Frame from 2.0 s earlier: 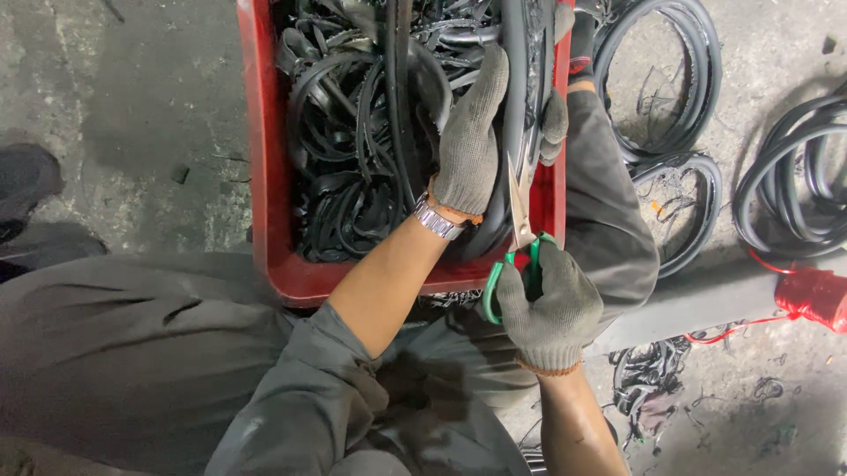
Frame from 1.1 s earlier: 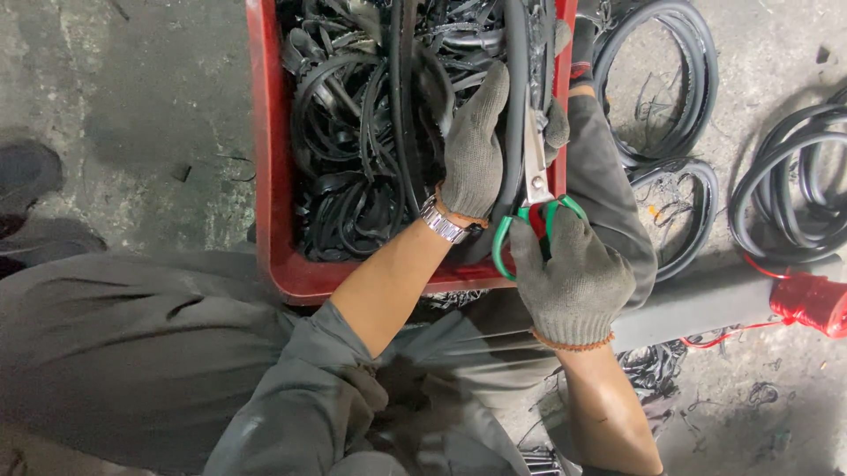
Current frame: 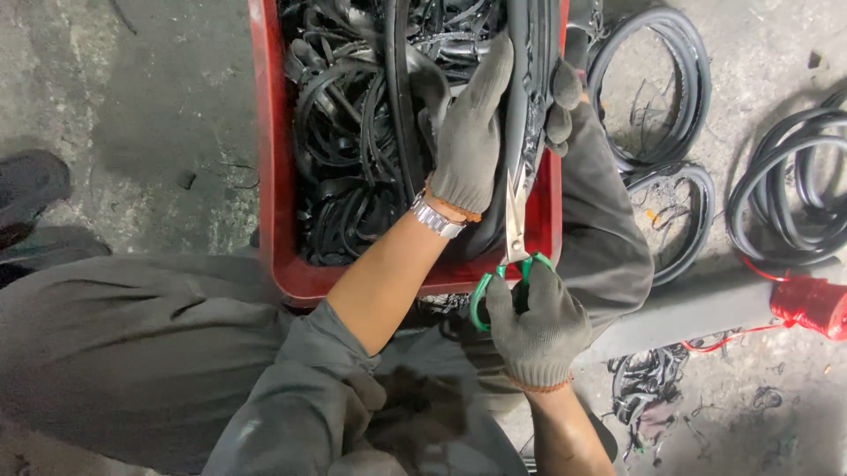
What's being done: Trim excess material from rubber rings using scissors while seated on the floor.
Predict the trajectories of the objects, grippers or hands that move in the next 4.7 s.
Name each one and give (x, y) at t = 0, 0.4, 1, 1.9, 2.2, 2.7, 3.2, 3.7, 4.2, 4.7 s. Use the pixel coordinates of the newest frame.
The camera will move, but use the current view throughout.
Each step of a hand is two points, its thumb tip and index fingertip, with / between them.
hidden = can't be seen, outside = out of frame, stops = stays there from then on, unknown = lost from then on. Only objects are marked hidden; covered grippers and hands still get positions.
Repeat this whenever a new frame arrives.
green-handled scissors: (516, 251) (527, 238) (528, 214) (538, 213) (545, 196) (570, 213) (538, 227) (534, 214) (533, 206) (552, 248)
large black rubber ring: (525, 106) (537, 113) (534, 111) (536, 111) (537, 109) (530, 123) (534, 118) (527, 115) (521, 114) (555, 131)
left hand: (497, 86)/(517, 53) (516, 103)/(537, 73) (507, 85)/(548, 84) (508, 100)/(548, 84) (506, 106)/(532, 82) (501, 84)/(557, 109) (502, 95)/(552, 114) (498, 98)/(557, 109) (492, 92)/(538, 100) (489, 78)/(518, 72)
right hand: (493, 273)/(521, 274) (501, 259)/(529, 258) (502, 238)/(532, 232) (512, 239)/(541, 238) (526, 227)/(554, 229) (575, 225)/(561, 209) (511, 253)/(542, 256) (506, 245)/(540, 241) (515, 238)/(541, 235) (552, 259)/(536, 253)

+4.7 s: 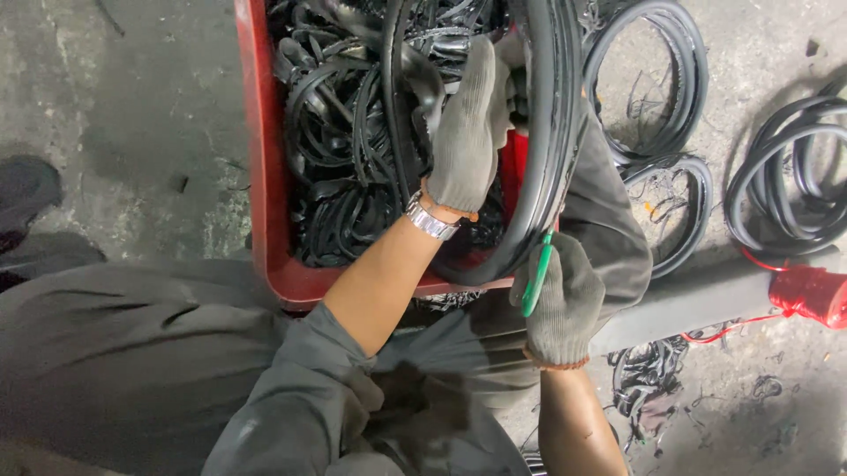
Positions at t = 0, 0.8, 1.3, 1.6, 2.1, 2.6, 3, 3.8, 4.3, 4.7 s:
green-handled scissors: (549, 234) (518, 241) (510, 252) (511, 237) (514, 229) (540, 249) (519, 254) (519, 231) (516, 225) (520, 219)
large black rubber ring: (551, 112) (513, 105) (511, 111) (510, 112) (507, 112) (513, 118) (512, 117) (508, 115) stops
left hand: (479, 58)/(510, 51) (469, 31)/(559, 63) (482, 64)/(553, 47) (482, 70)/(539, 66) (476, 67)/(529, 104) (476, 71)/(548, 81) (476, 71)/(551, 90) (476, 71)/(544, 88) (475, 71)/(540, 92) (474, 74)/(537, 90)
right hand: (549, 245)/(533, 240) (531, 249)/(502, 254) (486, 277)/(519, 275) (484, 261)/(523, 261) (491, 254)/(524, 249) (531, 272)/(535, 261) (502, 282)/(525, 272) (499, 261)/(530, 250) (497, 254)/(523, 253) (499, 249)/(529, 247)

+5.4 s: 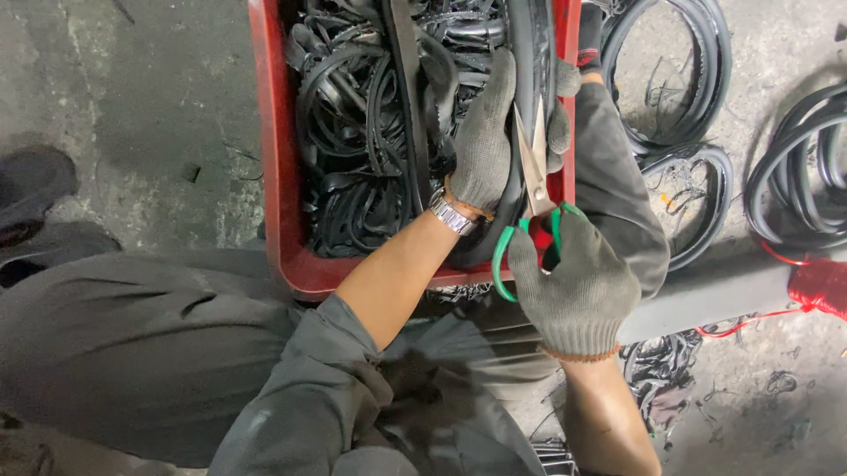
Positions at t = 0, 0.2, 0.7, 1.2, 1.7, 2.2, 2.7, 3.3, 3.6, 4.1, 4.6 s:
green-handled scissors: (539, 200) (534, 189) (547, 166) (539, 231) (514, 230) (514, 206) (576, 211) (534, 243) (512, 223) (566, 223) (520, 244)
large black rubber ring: (532, 90) (525, 84) (528, 90) (535, 70) (511, 83) (509, 89) (512, 97) stops
left hand: (497, 63)/(570, 84) (493, 66)/(559, 82) (496, 67)/(541, 95) (495, 13)/outside (479, 34)/(527, 42) (475, 38)/(530, 38) (478, 42)/(525, 65) (477, 42)/(526, 59) (474, 43)/(519, 66) (479, 42)/(525, 58) (469, 36)/(545, 39)
right hand: (517, 228)/(545, 221) (509, 221)/(548, 214) (529, 201)/(556, 210) (525, 260)/(540, 252) (490, 252)/(524, 250) (492, 234)/(534, 215) (579, 216)/(547, 222) (522, 268)/(542, 252) (488, 250)/(524, 244) (527, 247)/(532, 250) (513, 274)/(523, 262)

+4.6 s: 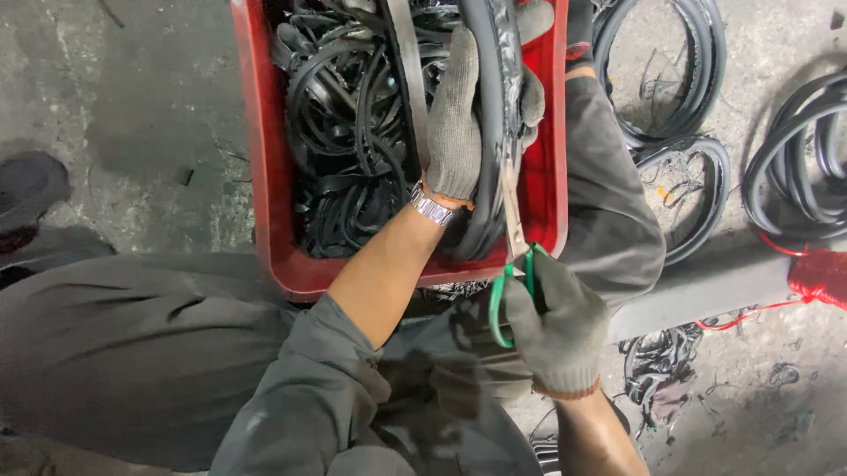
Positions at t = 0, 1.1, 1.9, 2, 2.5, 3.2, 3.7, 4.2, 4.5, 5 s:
green-handled scissors: (517, 245) (523, 190) (539, 201) (542, 189) (542, 168) (530, 179) (553, 245) (517, 249) (514, 247) (519, 227)
large black rubber ring: (499, 98) (505, 91) (515, 91) (519, 90) (516, 89) (489, 91) (537, 83) (519, 94) (511, 95) (512, 92)
left hand: (459, 34)/(539, 35) (471, 61)/(526, 71) (483, 62)/(534, 67) (485, 69)/(525, 71) (481, 75)/(521, 88) (429, 6)/outside (472, 6)/(556, 7) (487, 42)/(539, 99) (473, 37)/(533, 94) (476, 59)/(529, 92)
right hand: (511, 275)/(521, 262) (503, 227)/(537, 219) (527, 234)/(550, 216) (527, 224)/(553, 215) (523, 208)/(552, 189) (523, 216)/(544, 209) (542, 279)/(561, 268) (503, 278)/(524, 259) (501, 275)/(522, 261) (499, 255)/(532, 241)

